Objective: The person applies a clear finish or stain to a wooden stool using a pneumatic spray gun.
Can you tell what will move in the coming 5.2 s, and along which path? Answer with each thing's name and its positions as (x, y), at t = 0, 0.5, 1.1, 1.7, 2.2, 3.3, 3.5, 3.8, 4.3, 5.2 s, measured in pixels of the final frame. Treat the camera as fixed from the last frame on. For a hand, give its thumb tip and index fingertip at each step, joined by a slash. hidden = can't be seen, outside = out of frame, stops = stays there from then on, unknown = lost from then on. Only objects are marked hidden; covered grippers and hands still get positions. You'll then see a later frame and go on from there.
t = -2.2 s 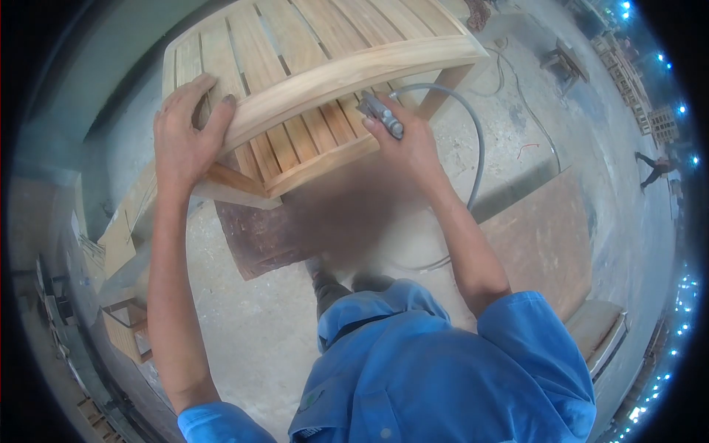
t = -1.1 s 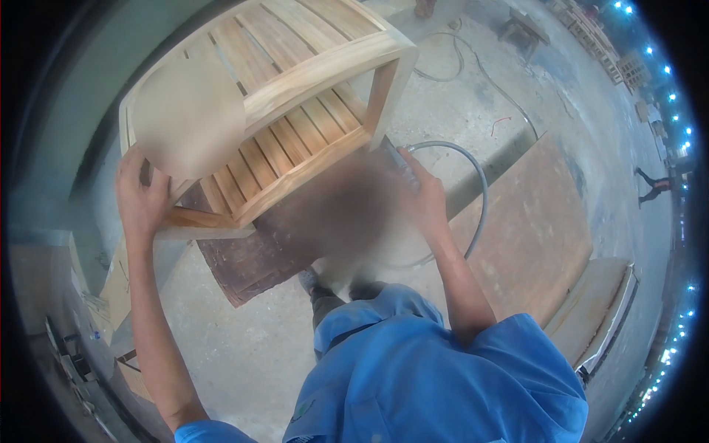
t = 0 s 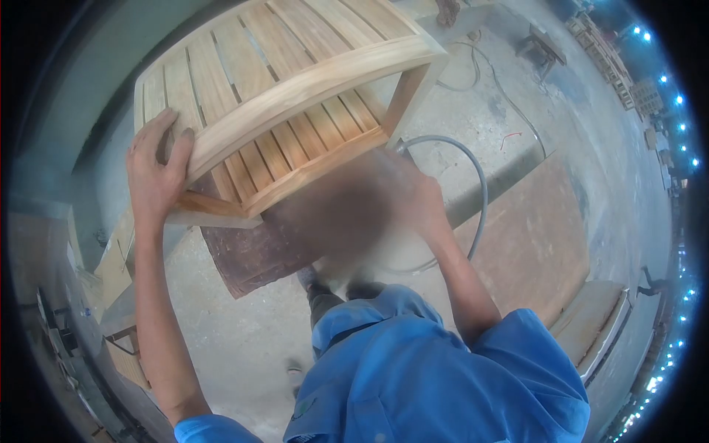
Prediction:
slatted wooden stool: (286, 109) (284, 101) (273, 101) (263, 94) (261, 93) (279, 98) (278, 105) (278, 104) (258, 94) (254, 102)
metal spray gun with hose: (397, 164) (376, 131) (396, 138) (475, 133) (562, 137) (641, 153) (630, 222) (622, 207) (579, 169) (430, 270)
left hand: (184, 136)/(171, 116) (184, 137)/(171, 117) (183, 139)/(169, 118) (168, 142)/(155, 122) (209, 214)/(195, 204) (210, 214)/(202, 209) (206, 209)/(201, 208) (204, 208)/(201, 207) (200, 213)/(189, 209) (150, 142)/(147, 145)
right hand: (376, 181)/(385, 154) (365, 143)/(376, 118) (382, 149)/(396, 123) (383, 148)/(397, 124) (564, 153)/(555, 126) (622, 182)/(624, 108) (610, 249)/(623, 171) (603, 232)/(616, 164) (560, 213)/(562, 103) (419, 275)/(432, 254)

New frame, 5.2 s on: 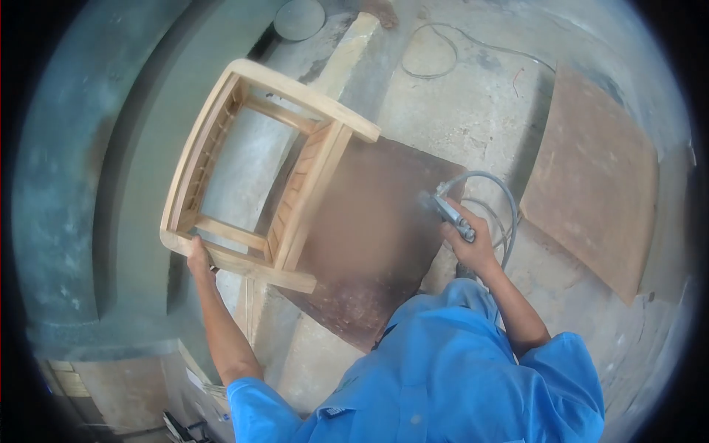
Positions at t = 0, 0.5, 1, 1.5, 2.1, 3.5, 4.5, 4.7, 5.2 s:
slatted wooden stool: (260, 177) (252, 180) (231, 187) (227, 185) (239, 184) (256, 184) (248, 167) (243, 155) (257, 162)
metal spray gun with hose: (449, 215) (404, 167) (269, 128) (268, 132) (271, 141) (341, 270) (448, 246) (491, 226) (497, 296)
dark brown turntable board: (360, 235) (360, 235) (360, 235) (360, 235) (360, 235) (360, 235) (360, 235) (325, 237) (333, 214)
left hand: (197, 234)/(200, 241) (198, 239)/(201, 243) (199, 240)/(198, 243) (197, 243)/(195, 244) (201, 245)/(198, 245) (230, 257)/(230, 257) (221, 257)/(218, 258) (286, 267)/(285, 265) (323, 283)/(324, 267)
right hand: (439, 226)/(441, 199) (392, 177)/(400, 153) (256, 144)/(267, 119) (266, 138)/(271, 120) (258, 153)/(264, 136) (336, 283)/(335, 264) (439, 255)/(439, 227) (488, 248)/(480, 211) (529, 329)/(494, 264)

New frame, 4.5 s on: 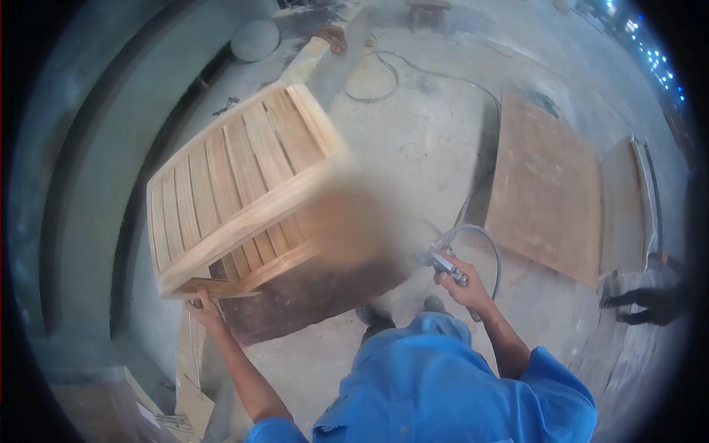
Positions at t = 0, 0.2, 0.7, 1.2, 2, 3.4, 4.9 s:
slatted wooden stool: (253, 199) (255, 187) (333, 212) (338, 209) (327, 226) (327, 226) (254, 193)
metal spray gun with hose: (445, 267) (484, 253) (518, 292) (566, 212) (482, 212) (526, 213) (427, 238)
dark brown turntable board: (310, 282) (309, 263) (330, 245) (333, 234) (312, 233) stops
left hand: (207, 291)/(199, 291) (277, 296)/(273, 293) (341, 307)/(330, 293) (322, 320)/(314, 309) (437, 395)/(431, 398) (373, 369)/(362, 366) (178, 238)/(176, 243)
right hand: (441, 275)/(436, 254) (485, 267)/(474, 244) (530, 305)/(518, 278) (570, 230)/(549, 197) (486, 225)/(474, 213) (531, 229)/(520, 208) (422, 253)/(416, 230)

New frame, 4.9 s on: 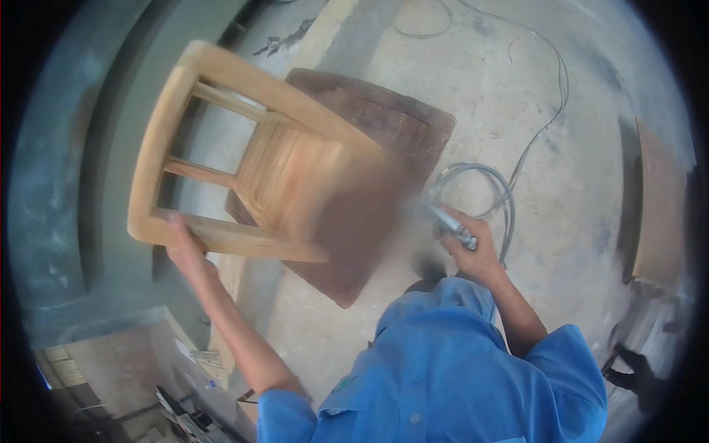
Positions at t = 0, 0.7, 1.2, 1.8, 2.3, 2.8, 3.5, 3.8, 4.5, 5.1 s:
slatted wooden stool: (244, 166) (193, 137) (187, 130) (191, 135) (192, 134) (190, 131) (193, 132) (190, 133) (186, 128) (180, 127)
metal spray gun with hose: (449, 223) (335, 233) (356, 174) (312, 160) (292, 184) (290, 153) (298, 150) (278, 178) (279, 153) (281, 133)
left hand: (178, 217)/(181, 216) (119, 158)/(132, 166) (124, 149)/(135, 165) (143, 153)/(143, 161) (144, 155)/(145, 162) (144, 154)/(145, 162) (143, 152)/(145, 159) stops
right hand: (438, 241)/(437, 211) (321, 252)/(316, 210) (337, 195)/(343, 155) (315, 184)/(321, 157) (289, 203)/(292, 179) (287, 177)/(294, 151) (295, 165)/(303, 147) (276, 193)/(279, 175) (271, 164)/(280, 154) (273, 141)/(282, 131)

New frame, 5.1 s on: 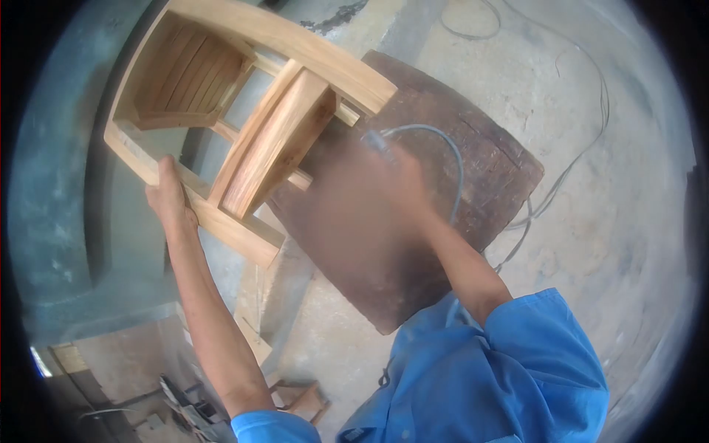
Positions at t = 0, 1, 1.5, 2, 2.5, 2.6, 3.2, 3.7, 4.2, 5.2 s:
slatted wooden stool: (238, 124) (255, 124) (245, 128) (248, 131) (253, 175) (254, 180) (316, 199) (308, 185) stops
metal spray gun with hose: (380, 146) (353, 43) outside (367, 39) (434, 78) (450, 90) (558, 203) outside (394, 405) (494, 426)
dark brown turntable board: (404, 190) (404, 190) (404, 190) (404, 190) (404, 190) (404, 190) (404, 190) (385, 232) (360, 361) (412, 239)
left hand: (169, 155)/(168, 158) (164, 159)/(161, 166) (185, 194)/(176, 197) (201, 217)/(188, 218) (220, 245)/(200, 243) (228, 252)/(209, 250) (323, 310)/(302, 307) (359, 322)/(341, 320) (428, 359)/(422, 356) (425, 331)/(414, 329)
right hand: (372, 158)/(378, 143) (400, 145)/(401, 136) outside (361, 46)/(361, 38) (290, 92)/(285, 84) (308, 106)/(303, 97) (561, 225)/(547, 190) outside (397, 405)/(373, 401) (485, 425)/(470, 429)

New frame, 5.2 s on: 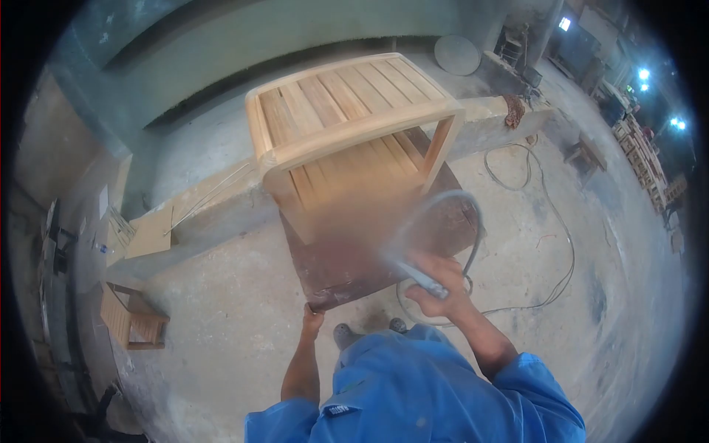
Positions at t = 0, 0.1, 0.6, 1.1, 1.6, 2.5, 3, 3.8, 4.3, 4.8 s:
slatted wooden stool: (349, 142) (349, 142) (349, 142) (349, 142) (349, 142) (341, 140) (320, 110) stops
metal spray gun with hose: (417, 276) (416, 266) (421, 251) (515, 215) (505, 224) (492, 196) (466, 191) (432, 173) (439, 106) (452, 160)
left hand: (322, 308)/(313, 303) (323, 308)/(312, 303) (336, 368)/(331, 369) (330, 346)/(325, 345) (318, 292)/(313, 288) (281, 175)/(272, 175) (260, 98)/(249, 98) stops
right hand: (401, 289)/(406, 248) (405, 279)/(406, 243) (417, 264)/(414, 239) (506, 224)/(509, 198) (500, 238)/(498, 212) (480, 204)/(494, 187) (455, 192)/(465, 180) (417, 172)/(426, 161) (429, 102)/(441, 89) (445, 160)/(456, 152)

